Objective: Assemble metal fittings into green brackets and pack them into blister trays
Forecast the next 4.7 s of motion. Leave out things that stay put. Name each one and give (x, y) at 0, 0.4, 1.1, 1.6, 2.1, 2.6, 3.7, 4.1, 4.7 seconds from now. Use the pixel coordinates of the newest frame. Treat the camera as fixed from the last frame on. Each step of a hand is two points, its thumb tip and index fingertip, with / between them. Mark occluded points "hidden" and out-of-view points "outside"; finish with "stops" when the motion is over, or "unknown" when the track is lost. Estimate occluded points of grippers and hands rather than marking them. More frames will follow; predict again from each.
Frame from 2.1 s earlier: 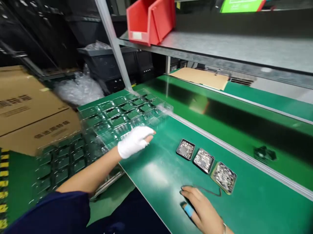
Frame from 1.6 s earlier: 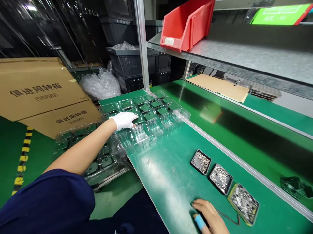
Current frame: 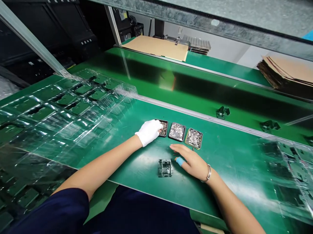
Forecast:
green bracket: (165, 168) (165, 168) (169, 168) (166, 167) (163, 167) (164, 164) (162, 159) (162, 160) (162, 164)
left hand: (160, 131)/(160, 131) (159, 127)/(159, 130) (172, 161)/(165, 168) (166, 174)/(167, 156) (166, 170)/(167, 157) (165, 163)/(170, 154) (163, 162)/(163, 150) (162, 166)/(163, 148) (165, 168)/(163, 157)
right hand: (179, 159)/(169, 148) (181, 158)/(174, 149) (174, 173)/(166, 169) (179, 158)/(178, 159) (170, 163)/(169, 164) (171, 161)/(170, 161) (181, 142)/(179, 141) (174, 138)/(172, 139) (171, 160)/(162, 158)

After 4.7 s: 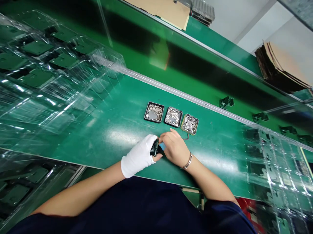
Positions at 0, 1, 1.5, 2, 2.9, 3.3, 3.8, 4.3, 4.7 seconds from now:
green bracket: (156, 148) (159, 145) (160, 146) (163, 147) (158, 146) (158, 152) (158, 142) (152, 142) (154, 141)
black hex key: (185, 138) (185, 138) (185, 138) (185, 138) (185, 138) (185, 138) (185, 138) (172, 141) (163, 139)
left hand: (161, 153)/(159, 143) (158, 145)/(157, 131) (160, 138)/(159, 139) (160, 149)/(161, 145) (161, 152)/(162, 136) (156, 144)/(156, 146) (159, 153)/(157, 132) (153, 151)/(152, 130) (150, 149)/(152, 134)
right hand: (167, 145)/(158, 144) (177, 121)/(172, 122) (167, 135)/(167, 137) (167, 149)/(167, 151) (166, 143)/(161, 139) (164, 148)/(157, 146) (170, 139)/(166, 138) (181, 143)/(174, 142) (169, 142)/(163, 141)

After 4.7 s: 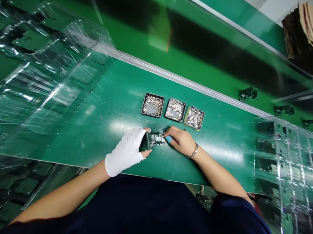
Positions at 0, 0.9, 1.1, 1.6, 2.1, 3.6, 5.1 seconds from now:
green bracket: (153, 140) (153, 140) (154, 140) (153, 140) (153, 141) (161, 144) (161, 144)
black hex key: (163, 136) (163, 136) (163, 135) (163, 137) (181, 138) stops
left hand: (149, 147)/(151, 131) (148, 147)/(150, 131) (147, 147)/(150, 131) (148, 148)/(150, 131) (150, 148)/(149, 133) (157, 133)/(159, 125) (154, 129)/(156, 128)
right hand: (171, 139)/(164, 137) (173, 138)/(165, 138) (172, 138)/(164, 137) (172, 143)/(164, 142) (169, 140)/(166, 138) (190, 122)/(189, 120) (175, 132)/(172, 134)

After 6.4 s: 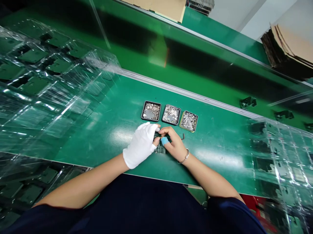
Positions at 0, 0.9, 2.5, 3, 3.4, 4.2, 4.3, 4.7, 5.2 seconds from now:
green bracket: (159, 144) (222, 92) (228, 95) stops
green bracket: hidden hidden outside (159, 147) (156, 150) (156, 149) (156, 149) (156, 149) (153, 148)
left hand: (157, 137)/(159, 130) (154, 135)/(154, 130) outside (142, 139)/(145, 130) (150, 111)/(150, 113) (159, 131)/(156, 132) (159, 132)/(156, 133) (158, 150)/(156, 131) (157, 151)/(158, 139)
right hand: (162, 138)/(159, 135) (219, 87)/(222, 85) (182, 130)/(177, 124) (159, 155)/(157, 132) (162, 159)/(156, 139) (160, 133)/(159, 132) (158, 133)/(159, 132) (167, 134)/(168, 135) (162, 146)/(159, 147)

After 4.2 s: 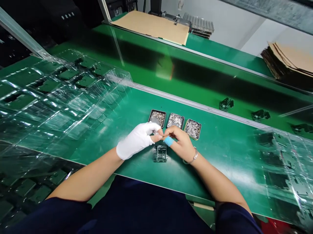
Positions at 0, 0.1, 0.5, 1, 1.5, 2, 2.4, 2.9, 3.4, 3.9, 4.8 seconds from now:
green bracket: (160, 153) (160, 153) (160, 153) (157, 153) (158, 153) (160, 149) (164, 149) (159, 146) stops
left hand: (163, 136)/(161, 137) (163, 136)/(160, 138) (162, 155)/(160, 137) (161, 156)/(162, 145) (159, 159)/(163, 146) (160, 148)/(166, 143) (164, 151)/(165, 141) (157, 144)/(155, 131) (154, 141)/(154, 131) (154, 143)/(155, 133) (158, 150)/(158, 133)
right hand: (164, 138)/(164, 137) (162, 138)/(163, 137) (171, 140)/(171, 141) (165, 151)/(163, 152) (166, 150)/(163, 150) (166, 149)/(165, 149) (169, 146)/(166, 146) (179, 126)/(173, 127) stops

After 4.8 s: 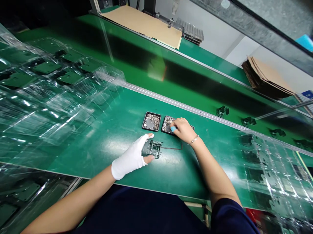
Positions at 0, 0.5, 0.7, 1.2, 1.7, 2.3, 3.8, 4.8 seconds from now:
green bracket: (153, 149) (155, 153) (156, 153) (156, 155) (154, 158) (153, 144) (154, 150) (159, 153)
black hex key: (172, 148) (172, 148) (172, 148) (172, 148) (172, 148) (172, 148) (163, 150) (189, 151)
left hand: (153, 154)/(154, 136) (156, 156)/(159, 143) (157, 156)/(160, 144) (155, 151)/(154, 151) (152, 150)/(150, 154) (152, 154)/(153, 135) (150, 155)/(153, 140) (159, 165)/(161, 139)
right hand: (173, 128)/(170, 129) (163, 150)/(161, 151) (166, 149)/(161, 147) (165, 154)/(158, 151) (161, 157)/(154, 155) (173, 150)/(167, 148) (170, 156)/(163, 153) (167, 156)/(163, 157)

